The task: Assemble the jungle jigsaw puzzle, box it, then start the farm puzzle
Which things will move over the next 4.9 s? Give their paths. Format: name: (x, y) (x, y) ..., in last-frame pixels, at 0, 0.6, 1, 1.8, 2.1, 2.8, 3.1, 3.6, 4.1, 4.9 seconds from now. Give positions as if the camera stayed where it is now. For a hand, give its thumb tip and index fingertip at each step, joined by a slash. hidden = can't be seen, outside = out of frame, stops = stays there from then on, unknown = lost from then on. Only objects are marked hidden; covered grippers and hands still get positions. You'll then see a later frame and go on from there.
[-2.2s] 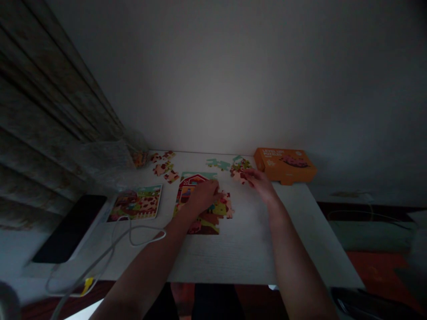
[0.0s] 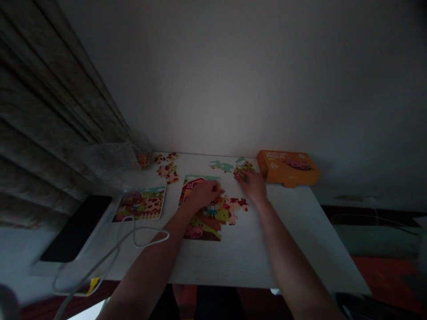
partly assembled farm puzzle: (202, 209) (200, 208) (200, 208) (201, 209) (200, 208) (195, 204) stops
cow back puzzle piece: (239, 204) (239, 204) (239, 204) (239, 204) (237, 203) (230, 197) stops
cow belly puzzle piece: (163, 172) (161, 169) (187, 171) (244, 175) (248, 178) (233, 210) stops
left hand: (218, 190)/(214, 192) (172, 171)/(162, 165) unknown
right hand: (237, 177)/(239, 173) (242, 175)/(243, 172) (240, 173)/(241, 174) (245, 173)/(244, 172) (251, 176)/(251, 172) (234, 208)/(237, 202) (233, 208)/(240, 204) (234, 208)/(241, 207) (244, 182)/(241, 181) (247, 180)/(245, 177)

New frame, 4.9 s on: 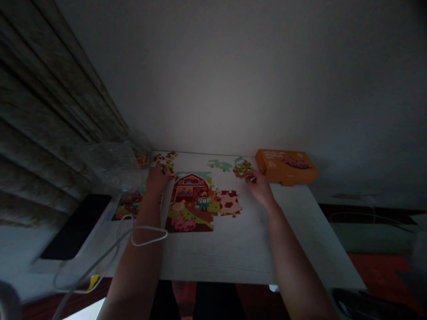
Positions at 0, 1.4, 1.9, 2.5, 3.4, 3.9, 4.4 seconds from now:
cow rear puzzle piece: (167, 174) (250, 206) (252, 203) (248, 208) (245, 210) stops
left hand: (170, 173)/(166, 168) (230, 205)/(233, 194) (230, 205)/(233, 197) (233, 207)/(235, 198) (241, 208)/(237, 198) (243, 210)/(238, 198) (236, 210)/(238, 200)
right hand: (246, 178)/(243, 176) (245, 204)/(245, 203) (248, 200)/(246, 196) (246, 207)/(251, 204) (247, 209)/(250, 204) (248, 208)/(251, 202) (242, 202)/(248, 199)

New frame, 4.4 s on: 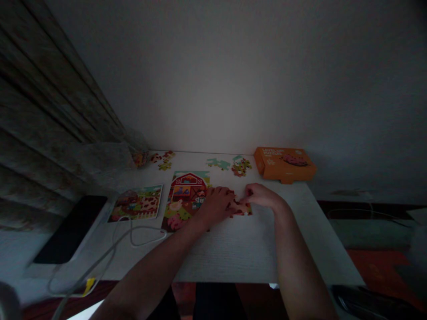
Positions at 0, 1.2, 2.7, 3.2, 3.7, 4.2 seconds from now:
yellow-green puzzle piece: (165, 166) hidden (229, 179) (222, 181) (225, 176) (220, 184)
right hand: (241, 201)/(246, 197) (241, 172)/(242, 169) (229, 180)/(232, 174) (223, 179)/(231, 180) (225, 179)/(227, 174) (223, 181)/(223, 179)

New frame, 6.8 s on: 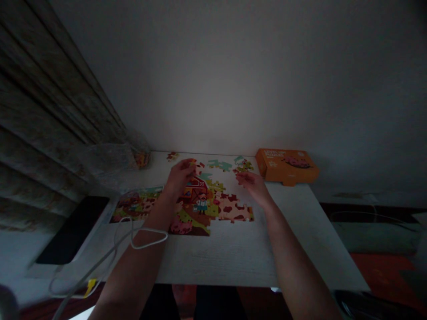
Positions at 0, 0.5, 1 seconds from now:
brown-spotted puzzle piece: (197, 168) (228, 179) (240, 178)
left hand: (195, 167)/(193, 164) (227, 184)/(221, 184) (233, 202)/(233, 194)
right hand: (236, 177)/(234, 177) (227, 184)/(229, 185) (239, 174)/(240, 173)

